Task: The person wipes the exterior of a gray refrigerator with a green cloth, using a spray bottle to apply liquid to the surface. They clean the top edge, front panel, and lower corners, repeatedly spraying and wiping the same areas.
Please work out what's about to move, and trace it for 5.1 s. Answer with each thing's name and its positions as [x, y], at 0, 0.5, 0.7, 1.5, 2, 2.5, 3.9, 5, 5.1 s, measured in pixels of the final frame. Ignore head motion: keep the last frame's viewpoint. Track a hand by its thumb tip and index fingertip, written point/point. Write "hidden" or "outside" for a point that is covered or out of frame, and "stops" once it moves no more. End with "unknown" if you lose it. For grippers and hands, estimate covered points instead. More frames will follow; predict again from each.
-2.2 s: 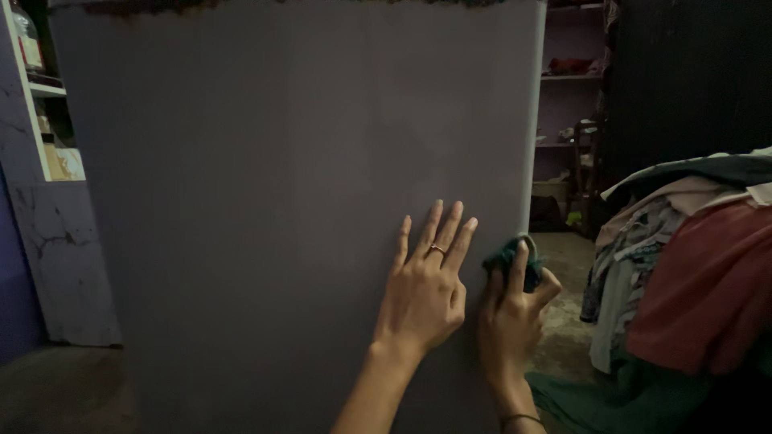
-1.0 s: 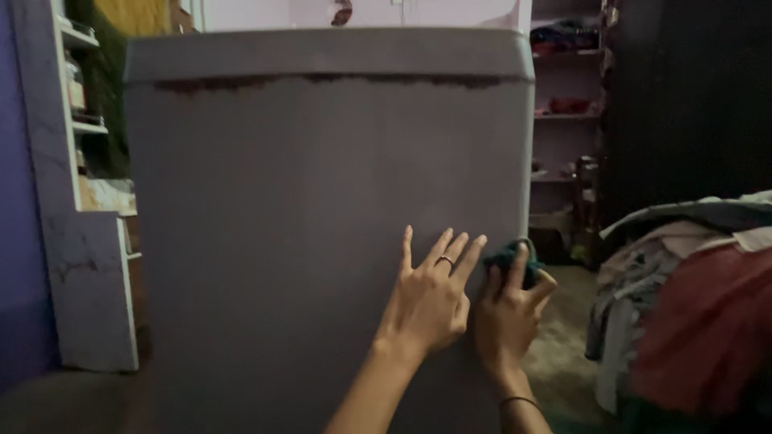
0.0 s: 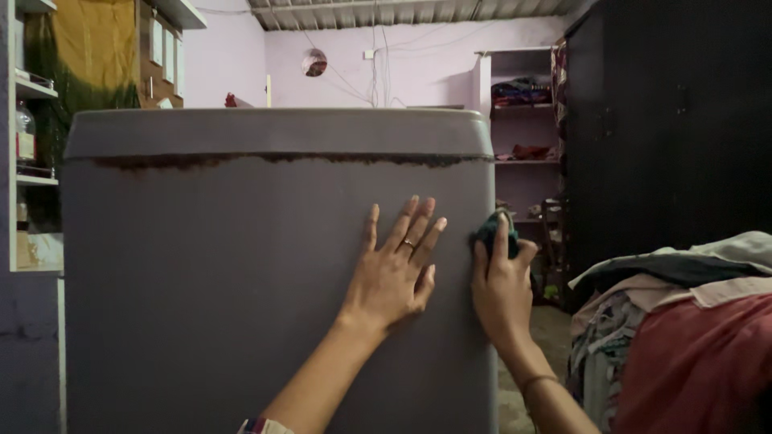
small green cleaning cloth: [496, 237] [488, 208] [484, 187] [482, 166] [477, 159] [459, 141] [453, 160] [456, 160] [460, 141]
left hand: [431, 269]/[439, 219] [425, 253]/[450, 206] [422, 244]/[452, 192] [432, 131]/[431, 89] [438, 101]/[408, 112] [425, 96]/[398, 113] [449, 130]/[390, 114] [448, 126]/[391, 112] [448, 125]/[390, 105]
right hand: [481, 246]/[507, 216] [473, 220]/[497, 191] [463, 201]/[489, 167] [468, 182]/[488, 148] [463, 172]/[476, 139] [447, 158]/[454, 123] [458, 157]/[451, 154] [453, 164]/[458, 141] [451, 148]/[458, 123]

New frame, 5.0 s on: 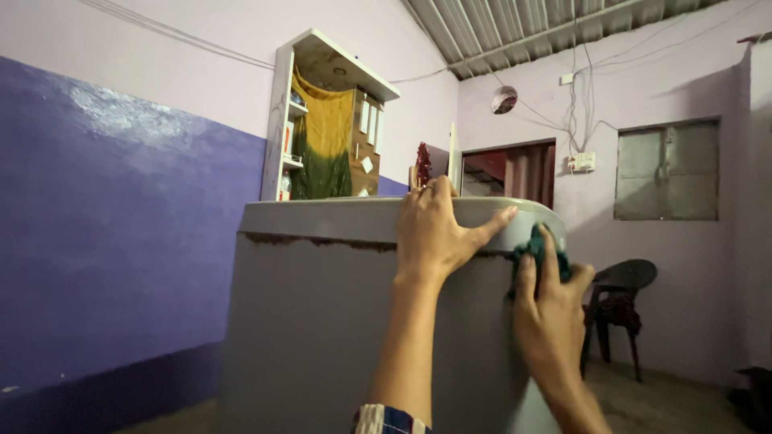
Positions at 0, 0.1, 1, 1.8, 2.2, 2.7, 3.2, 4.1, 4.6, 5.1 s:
small green cleaning cloth: [539, 254] [539, 233] [491, 227] [540, 269] [549, 250] [544, 271] [541, 288] [548, 327] outside [535, 424]
left hand: [514, 218]/[454, 202] [512, 218]/[453, 196] [461, 179]/[463, 191] [491, 196]/[458, 182] [494, 197]/[460, 182] [497, 206]/[460, 183] [490, 218]/[454, 180] [478, 364]/[461, 299] [461, 420]/[447, 356] [461, 430]/[450, 364]
right hand: [528, 261]/[547, 229] [522, 244]/[541, 210] [482, 271]/[475, 234] [512, 283]/[559, 249] [518, 254]/[571, 230] [507, 269]/[564, 243] [502, 286]/[560, 259] [508, 326]/[566, 299] [504, 428]/[551, 395] [505, 414]/[554, 387]

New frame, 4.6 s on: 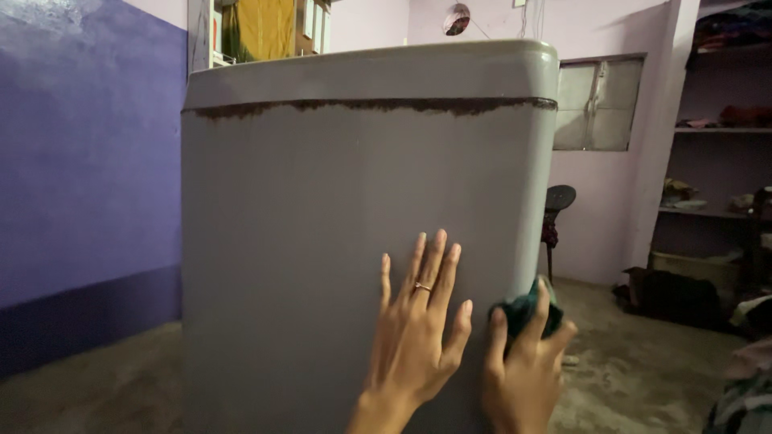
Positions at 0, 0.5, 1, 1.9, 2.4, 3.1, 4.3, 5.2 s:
small green cleaning cloth: [527, 316] [532, 306] [535, 258] [532, 302] [521, 369] [517, 312] [532, 336] [521, 407]
right hand: [499, 313]/[545, 280] [503, 299]/[553, 272] [505, 263]/[554, 234] [506, 307]/[552, 285] [500, 380]/[530, 346] [495, 313]/[530, 280] [517, 347]/[540, 322] [503, 408]/[535, 390]

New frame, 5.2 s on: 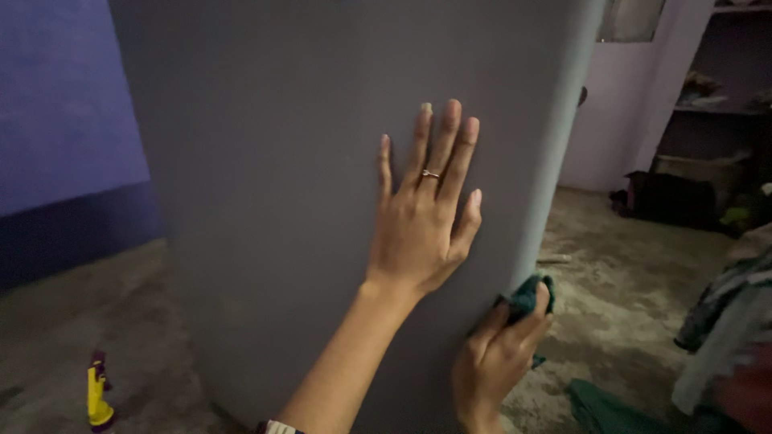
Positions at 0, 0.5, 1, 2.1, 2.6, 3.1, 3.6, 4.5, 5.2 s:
small green cleaning cloth: [527, 301] [527, 307] [523, 300] [529, 294] [497, 427] outside outside outside outside
clear spray bottle with yellow and purple trigger: [103, 416] [103, 416] [103, 416] [103, 416] [103, 416] [103, 416] [103, 416] outside outside
left hand: [476, 195]/[470, 122] [467, 247]/[470, 187] [466, 258]/[468, 204] [464, 256]/[466, 203] [444, 326]/[457, 280] [272, 387]/[265, 367] outside outside/[223, 422] outside
right hand: [507, 302]/[543, 285] [508, 304]/[546, 280] [498, 307]/[540, 283] [504, 302]/[543, 279] outside/[508, 417] outside/[368, 433] outside outside outside

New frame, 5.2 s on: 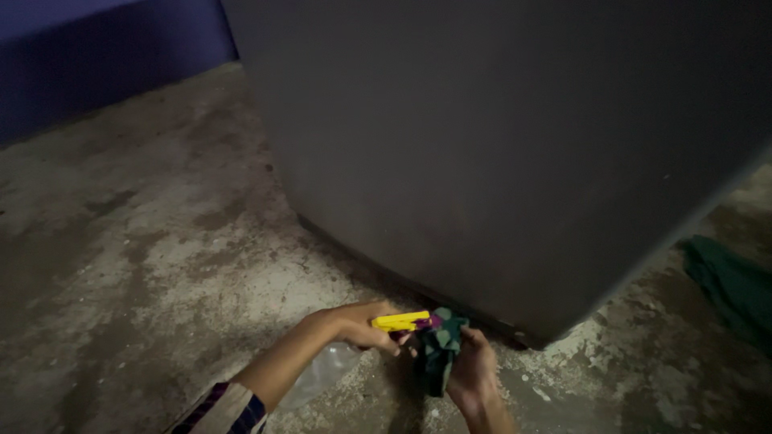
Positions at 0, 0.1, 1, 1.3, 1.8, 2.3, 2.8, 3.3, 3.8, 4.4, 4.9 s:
small green cleaning cloth: [440, 348] [445, 345] [461, 338] [457, 339] [449, 343] [449, 344] [450, 344] [444, 346] stops
left hand: [392, 354]/[395, 348] [397, 354]/[399, 347] [387, 345]/[388, 325] [391, 348]/[391, 330] [397, 352]/[399, 331] [396, 351]/[402, 326] [394, 352]/[402, 329] [393, 355]/[403, 337] [394, 357]/[402, 336] [393, 357]/[405, 332] [395, 355]/[409, 330]
right hand: [463, 326]/[438, 322] [469, 320]/[446, 316] [482, 314]/[465, 308] [478, 318]/[460, 315] [465, 320]/[446, 318] [467, 322]/[449, 320] [465, 322]/[448, 320] [460, 323]/[438, 322] [461, 324]/[441, 320] [462, 323]/[445, 320] [461, 322]/[439, 320]

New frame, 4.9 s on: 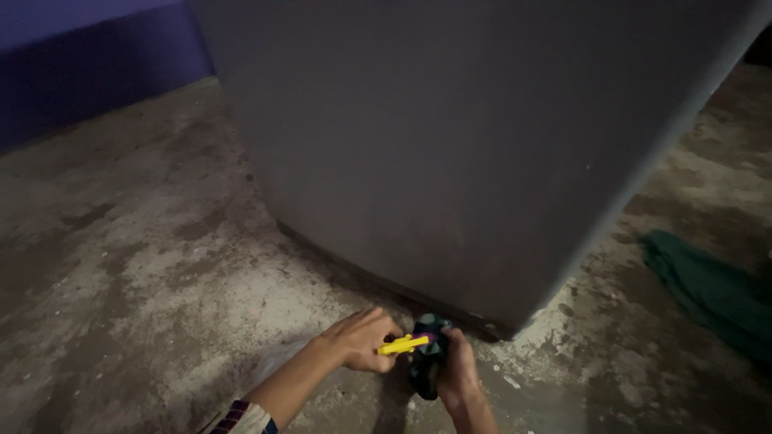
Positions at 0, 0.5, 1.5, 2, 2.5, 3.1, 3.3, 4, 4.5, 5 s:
small green cleaning cloth: [428, 353] [451, 353] [503, 341] [517, 328] [505, 340] [523, 337] [526, 336] [522, 321] [525, 319] [555, 265]
clear spray bottle with yellow and purple trigger: [338, 362] [343, 329] [329, 298] stops
left hand: [380, 362]/[394, 336] [367, 312]/[377, 292] [375, 248]/[393, 222] [481, 354]/[511, 320] [464, 330]/[486, 305] [505, 342]/[520, 327] [536, 323]/[548, 304] [534, 302]/[562, 273] [538, 296]/[569, 273] [553, 259]/[580, 239]
right hand: [445, 327]/[424, 326] [472, 325]/[455, 324] [529, 338]/[519, 330] [499, 328]/[501, 314] [509, 341]/[527, 331] [532, 333]/[537, 319] [535, 326]/[540, 314] [534, 313]/[533, 301] [536, 301]/[529, 288] [556, 271]/[571, 258]

